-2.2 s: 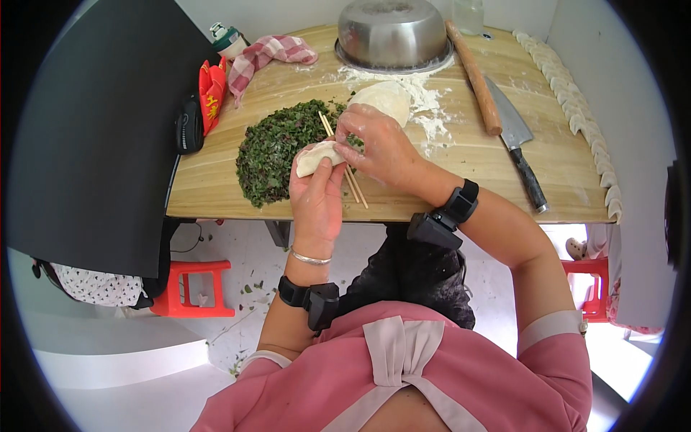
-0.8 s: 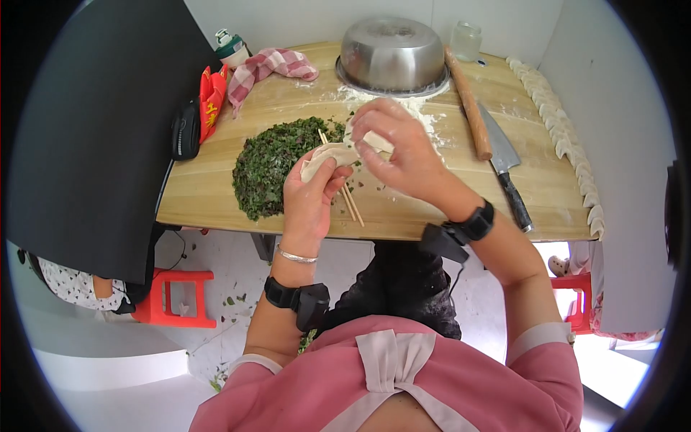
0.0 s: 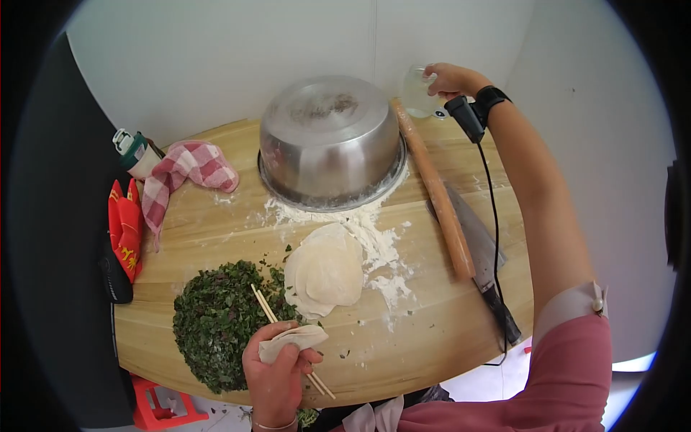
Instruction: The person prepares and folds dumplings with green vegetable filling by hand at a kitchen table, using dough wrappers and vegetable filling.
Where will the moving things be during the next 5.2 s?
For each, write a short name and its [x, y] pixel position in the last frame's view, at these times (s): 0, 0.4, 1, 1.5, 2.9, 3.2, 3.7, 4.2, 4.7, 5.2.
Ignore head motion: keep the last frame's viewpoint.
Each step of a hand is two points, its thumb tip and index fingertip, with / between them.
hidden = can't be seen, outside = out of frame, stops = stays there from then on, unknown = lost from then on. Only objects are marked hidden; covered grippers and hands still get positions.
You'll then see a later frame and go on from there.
filled dumpling: [292, 341] [294, 339] [334, 398] outside outside outside outside outside outside [330, 423]
left hand: [292, 344]/[288, 322] [294, 341]/[291, 320] [336, 409]/[333, 380] outside outside outside outside outside outside [329, 420]/[329, 408]
right hand: [432, 92]/[425, 77] [432, 93]/[427, 85] [426, 426]/[390, 398] outside outside outside outside outside outside [350, 425]/[352, 420]

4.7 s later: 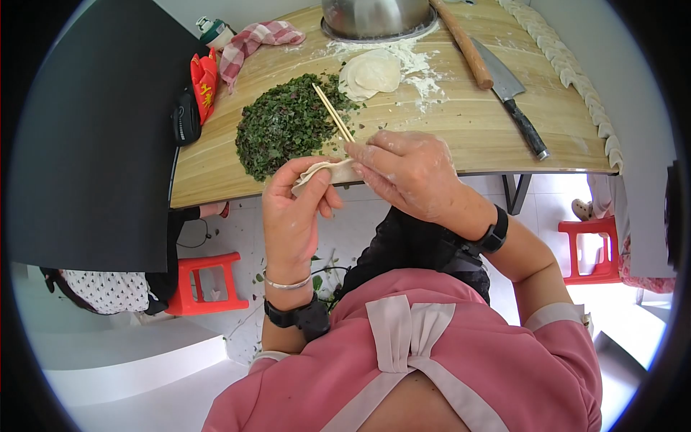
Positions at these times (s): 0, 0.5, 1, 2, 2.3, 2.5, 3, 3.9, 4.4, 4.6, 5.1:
filled dumpling: [329, 173] [356, 126] [365, 118] [352, 105] [341, 105] [346, 108] [355, 110] [335, 102] [343, 101] [342, 105] [344, 116]
left hand: [324, 173]/[328, 161] [356, 124]/[358, 114] [359, 118]/[358, 107] [332, 119]/[325, 134] [342, 125]/[321, 137] [345, 123]/[326, 133] [344, 126]/[324, 138] [322, 103]/[319, 123] [331, 112]/[314, 133] [332, 107]/[319, 128] [329, 108]/[324, 127]
right hand: [366, 176]/[357, 152] [374, 124]/[376, 117] [377, 114]/[372, 95] [353, 100]/[346, 100] [343, 100]/[335, 102] [348, 107]/[339, 109] [352, 113]/[347, 116] [353, 99]/[342, 113] [348, 99]/[340, 107] [344, 106]/[339, 114] [344, 118]/[343, 126]

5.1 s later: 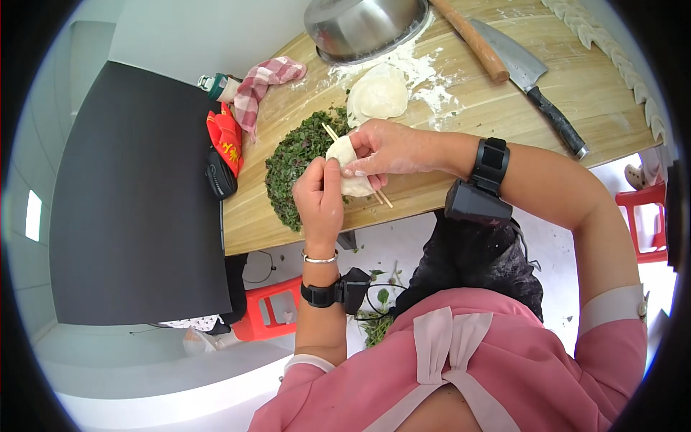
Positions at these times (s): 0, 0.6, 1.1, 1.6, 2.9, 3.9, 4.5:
filled dumpling: [348, 166] [343, 174] [361, 188] [356, 176] [351, 165] [387, 42] [377, 122]
left hand: [330, 162]/[332, 181] [302, 149]/[327, 161] [333, 160]/[336, 180] [298, 151]/[335, 157] [308, 159]/[330, 171] [426, 127]/[413, 96] [349, 91]/[356, 109]
right hand: [346, 172]/[349, 177] [348, 176]/[354, 186] [350, 189]/[349, 197] [345, 172]/[346, 184] [339, 163]/[341, 177] [380, 26]/[372, 40] [357, 116]/[362, 130]

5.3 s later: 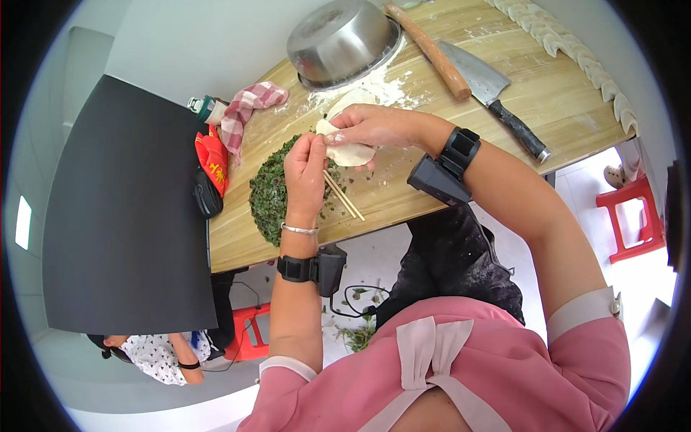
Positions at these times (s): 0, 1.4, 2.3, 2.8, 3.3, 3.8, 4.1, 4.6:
filled dumpling: [345, 146] [334, 136] [379, 36] [366, 53] [348, 90] [345, 93] [342, 90] [320, 115]
left hand: [317, 137]/[328, 148] [315, 143]/[321, 154] [391, 120]/[376, 96] [398, 104]/[373, 85] [331, 82]/[344, 97] [317, 89]/[337, 99] [311, 91]/[322, 82] [306, 117]/[304, 109]
right hand: [326, 138]/[331, 154] [327, 137]/[325, 133] [375, 33]/[370, 25] [365, 49]/[363, 44] [344, 90]/[337, 83] [341, 91]/[333, 85] [341, 91]/[335, 81] [328, 110]/[333, 101]

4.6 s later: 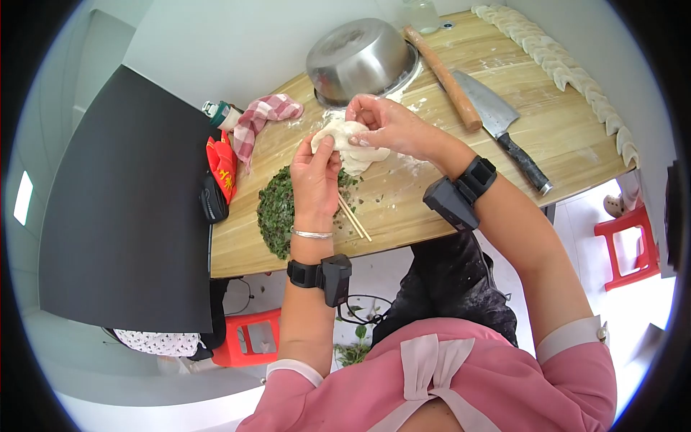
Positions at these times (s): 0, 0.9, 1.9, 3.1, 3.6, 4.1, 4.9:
filled dumpling: [340, 136] [339, 164] [363, 180] [347, 166] [342, 161] [344, 158] [344, 150]
left hand: [326, 136]/[324, 129] [336, 155]/[342, 144] [361, 168]/[372, 163] [335, 154]/[340, 139] [337, 156]/[341, 142] [340, 157]/[342, 149] [336, 161]/[329, 145]
right hand: [349, 133]/[354, 125] [351, 119]/[360, 135] [350, 146]/[367, 160] [344, 152]/[353, 151] [343, 146]/[355, 146] [346, 139]/[355, 140] [351, 140]/[348, 137]

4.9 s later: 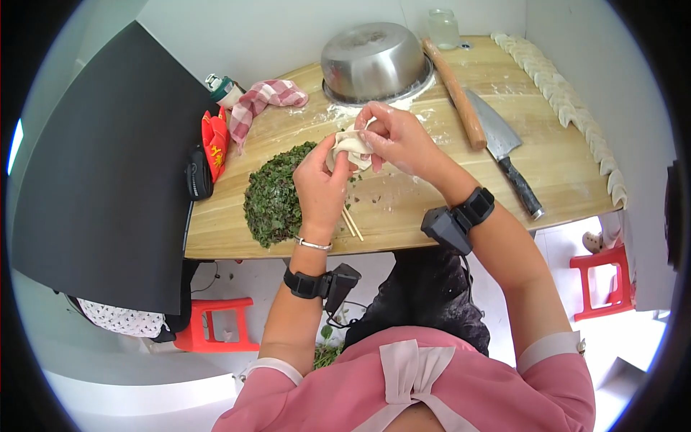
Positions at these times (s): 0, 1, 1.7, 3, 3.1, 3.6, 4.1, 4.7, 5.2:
filled dumpling: [352, 145] [356, 136] [564, 133] [568, 126] stops
round dough wrapper: [371, 138] [371, 138] [371, 138] [371, 138] [371, 138] [371, 138] [364, 139] [370, 122] [363, 106]
left hand: [343, 154]/[338, 137] [356, 161]/[343, 148] [421, 225]/[422, 213] [426, 225]/[428, 214] [425, 223]/[426, 213] [414, 226]/[411, 217] [414, 228]/[412, 218] [413, 227]/[411, 218] [379, 200]/[387, 192]
right hand: [364, 136]/[362, 132] [364, 140]/[357, 123] [570, 133]/[568, 121] [620, 106]/[624, 103] [600, 94]/[601, 91] [385, 134]/[385, 125] [376, 160]/[381, 146] [371, 104]/[375, 110] [367, 71]/[361, 78]

